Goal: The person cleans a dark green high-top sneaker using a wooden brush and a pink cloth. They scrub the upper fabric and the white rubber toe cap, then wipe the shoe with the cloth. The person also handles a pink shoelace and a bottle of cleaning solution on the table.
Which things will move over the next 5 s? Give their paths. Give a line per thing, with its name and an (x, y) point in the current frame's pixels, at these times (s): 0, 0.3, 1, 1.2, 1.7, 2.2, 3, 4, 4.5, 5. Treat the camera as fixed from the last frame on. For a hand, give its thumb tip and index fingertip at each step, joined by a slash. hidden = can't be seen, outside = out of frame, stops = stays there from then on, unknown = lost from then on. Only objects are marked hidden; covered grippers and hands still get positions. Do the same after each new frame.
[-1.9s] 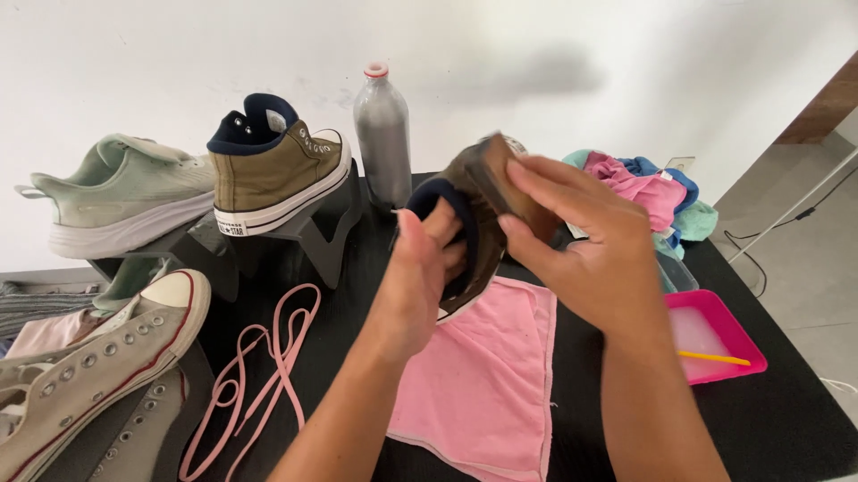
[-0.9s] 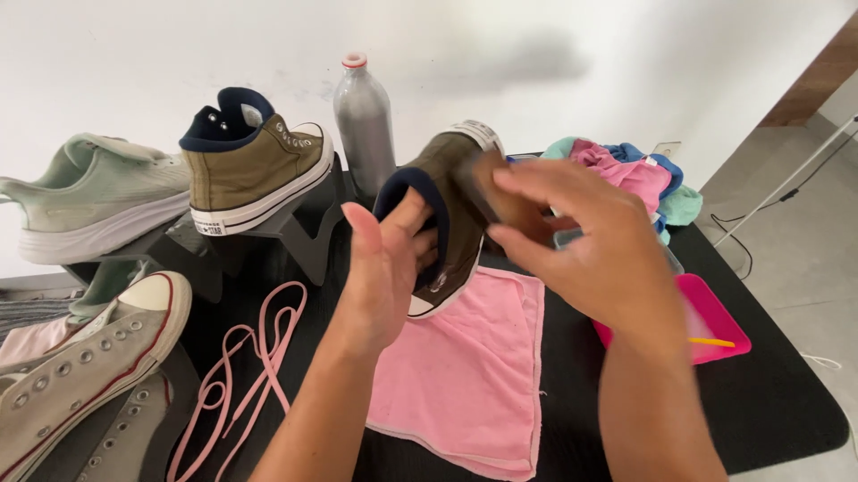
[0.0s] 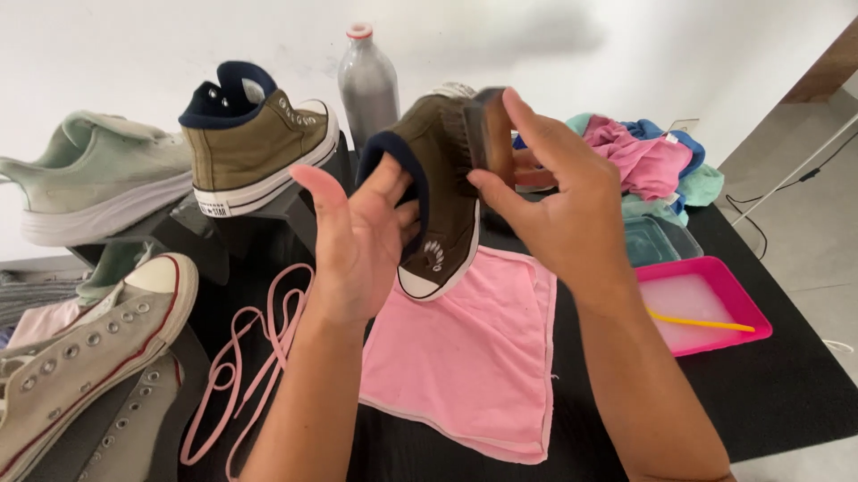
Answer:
olive green high-top sneaker: (434, 194) (401, 190) (402, 184) (403, 184) (385, 188) (387, 182) (406, 206) (431, 211) (422, 206) (397, 201)
wooden brush with dark bristles: (483, 139) (453, 181) (460, 225) (451, 282) (425, 294) (418, 287) (446, 318) (508, 119) (479, 179) (461, 285)
left hand: (293, 178)/(432, 127) (244, 166)/(391, 113) (263, 150)/(393, 111) (278, 150)/(400, 108) (261, 153)/(380, 112) (267, 152)/(380, 115) (237, 141)/(407, 119) (260, 136)/(424, 144) (246, 141)/(404, 140) (236, 140)/(360, 132)
right hand: (477, 179)/(508, 96) (445, 211)/(463, 151) (447, 254)/(471, 203) (450, 309)/(452, 274) (440, 306)/(422, 298) (430, 293)/(423, 291) (473, 321)/(451, 320) (508, 137)/(537, 93) (490, 203)/(480, 159) (492, 291)/(448, 274)

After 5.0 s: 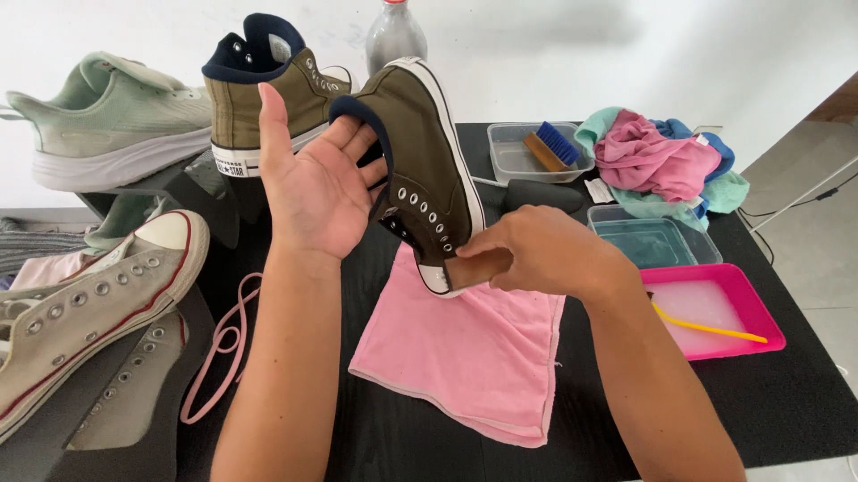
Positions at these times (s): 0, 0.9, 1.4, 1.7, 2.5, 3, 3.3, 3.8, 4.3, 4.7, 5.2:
olive green high-top sneaker: (421, 174) (472, 210) (491, 205) (479, 190) (466, 184) (466, 184) (504, 198) (475, 190) (488, 191) (450, 180) (446, 179)
wooden brush with dark bristles: (472, 269) (577, 135) (616, 109) (517, 178) (514, 182) (517, 173) (572, 126) (534, 172) (560, 136) (500, 232) (498, 240)
left hand: (262, 92)/(388, 98) (401, 141)/(403, 191) (399, 135)/(475, 171) (351, 112)/(485, 126) (334, 105)/(475, 108) (340, 111)/(473, 112) (430, 141)/(518, 138) (363, 122)/(484, 120) (376, 120)/(500, 123) (324, 108)/(443, 96) (319, 109)/(443, 94)
right hand: (504, 278)/(460, 258) (594, 166)/(601, 109) (605, 147)/(665, 76) (515, 222)/(523, 160) (513, 224)/(522, 136) (511, 209)/(517, 152) (563, 161)/(593, 102) (533, 207)/(532, 139) (556, 176)/(597, 86) (502, 265)/(492, 210) (505, 266)/(475, 215)

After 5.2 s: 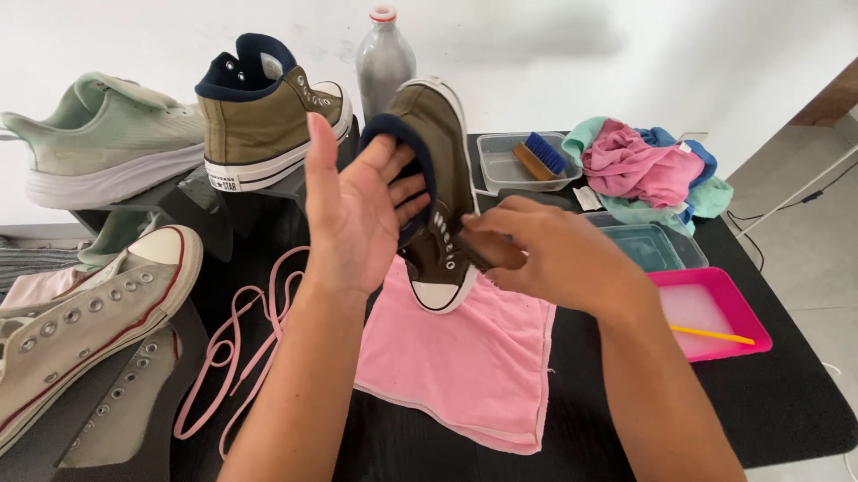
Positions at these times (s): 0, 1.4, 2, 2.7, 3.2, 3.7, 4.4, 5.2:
olive green high-top sneaker: (434, 191) (434, 195) (427, 192) (482, 212) (456, 201) (444, 195) (455, 196) (447, 197)
wooden brush with dark bristles: (488, 249) (500, 202) (481, 255) (551, 133) (494, 197) (488, 238) (536, 175) (528, 210)
left hand: (308, 128)/(430, 110) (308, 123)/(432, 110) (293, 121)/(417, 107) (355, 143)/(496, 163) (310, 132)/(459, 136) (294, 116)/(434, 127) (352, 126)/(452, 133) (344, 121)/(436, 127)
right hand: (495, 274)/(465, 225) (504, 233)/(485, 172) (495, 256)/(454, 256) (537, 158)/(579, 115) (494, 228)/(500, 170) (503, 262)/(470, 218) (537, 205)/(542, 140) (520, 237)/(512, 168)

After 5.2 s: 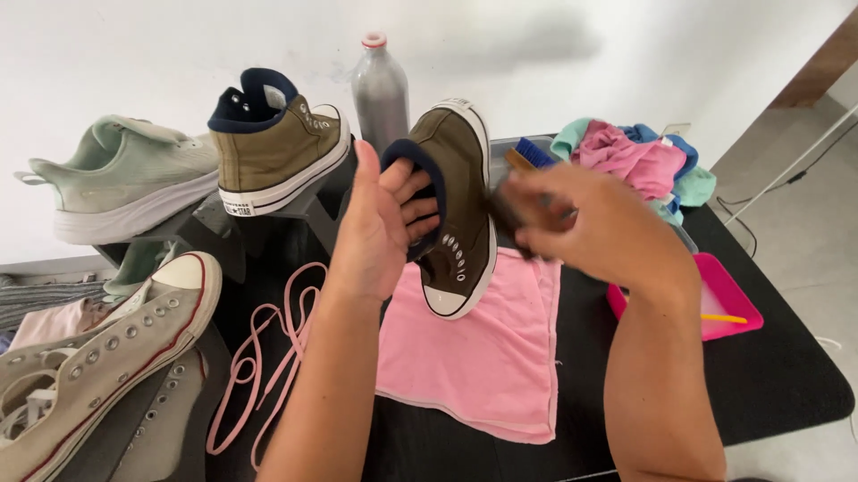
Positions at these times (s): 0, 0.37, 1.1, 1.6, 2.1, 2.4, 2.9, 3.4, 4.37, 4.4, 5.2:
olive green high-top sneaker: (450, 208) (446, 202) (427, 203) (417, 204) (408, 204) (405, 206) (406, 203) (426, 204) (500, 290) (497, 295) (480, 353)
wooden brush with dark bristles: (526, 214) (524, 202) (491, 228) (501, 278) (465, 290) (485, 263) (466, 290) (509, 216) (598, 214) (594, 225) (585, 316)
left hand: (355, 148)/(435, 144) (346, 143)/(430, 140) (289, 151)/(399, 135) (290, 152)/(386, 128) (304, 157)/(384, 127) (294, 159)/(376, 125) (295, 161)/(366, 129) (306, 155)/(409, 130) (285, 253)/(450, 310) (276, 259)/(444, 318) (249, 413)/(429, 391)
right hand: (521, 239)/(508, 177) (521, 233)/(510, 172) (493, 250)/(490, 209) (513, 289)/(484, 249) (493, 300)/(477, 285) (506, 276)/(499, 260) (475, 299)/(477, 289) (521, 236)/(499, 205) (619, 235)/(609, 174) (617, 244)/(605, 182) (632, 332)/(576, 268)

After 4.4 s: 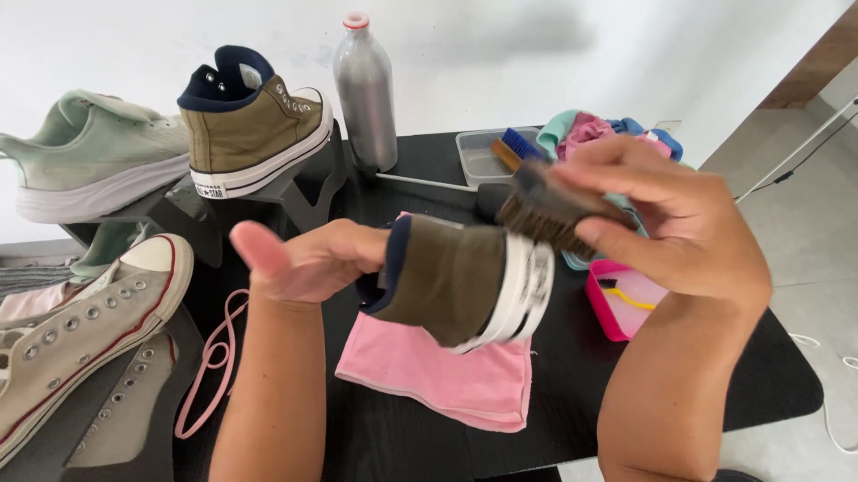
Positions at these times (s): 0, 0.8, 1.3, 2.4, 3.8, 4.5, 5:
olive green high-top sneaker: (459, 278) (431, 334) (419, 359) (413, 431) (383, 406) (421, 241) (434, 158)
wooden brush with dark bristles: (560, 212) (544, 302) (489, 330) (413, 292) (461, 340) (537, 230) (532, 136)
left hand: (229, 236)/(407, 301) (180, 387)/(384, 373) (199, 430)/(369, 407) outside outside (233, 148)/(424, 200) (281, 115)/(432, 91)
right hand: (583, 231)/(571, 168) (590, 318)/(538, 253) (513, 339)/(477, 298) (434, 298)/(392, 285) (485, 355)/(447, 305) (565, 256)/(524, 198) (543, 164)/(560, 89)

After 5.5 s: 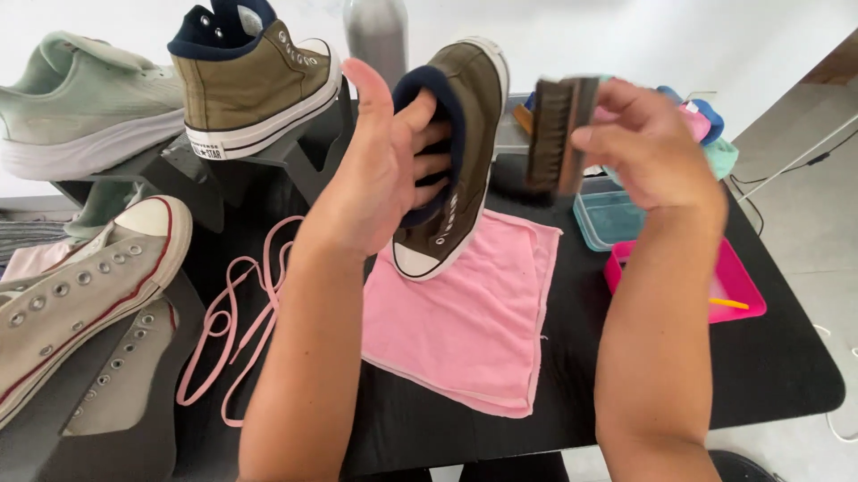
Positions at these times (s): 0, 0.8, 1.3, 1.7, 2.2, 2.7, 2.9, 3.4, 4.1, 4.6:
olive green high-top sneaker: (456, 158) (446, 162) (407, 168) (414, 175) (384, 172) (384, 172) (386, 172) (388, 171) (392, 172) (401, 171)
wooden brush with dark bristles: (559, 138) (552, 164) (507, 182) (500, 172) (462, 179) (468, 214) (482, 199) (463, 210) (466, 210) (490, 152)
left hand: (339, 67)/(460, 78) (400, 197)/(424, 146) (378, 141)/(379, 86) (366, 158)/(395, 126) (369, 135)/(367, 103) (378, 138)/(371, 116) (377, 140)/(366, 113) (374, 127)/(371, 111) (393, 131)/(384, 111) (404, 138)/(399, 116)
right hand: (577, 139)/(564, 101) (574, 170)/(535, 117) (523, 195)/(492, 141) (514, 190)/(496, 132) (475, 203)/(470, 154) (476, 248)/(480, 207) (484, 235)/(488, 192) (461, 243)/(475, 212) (470, 240)/(464, 203) (501, 174)/(515, 84)

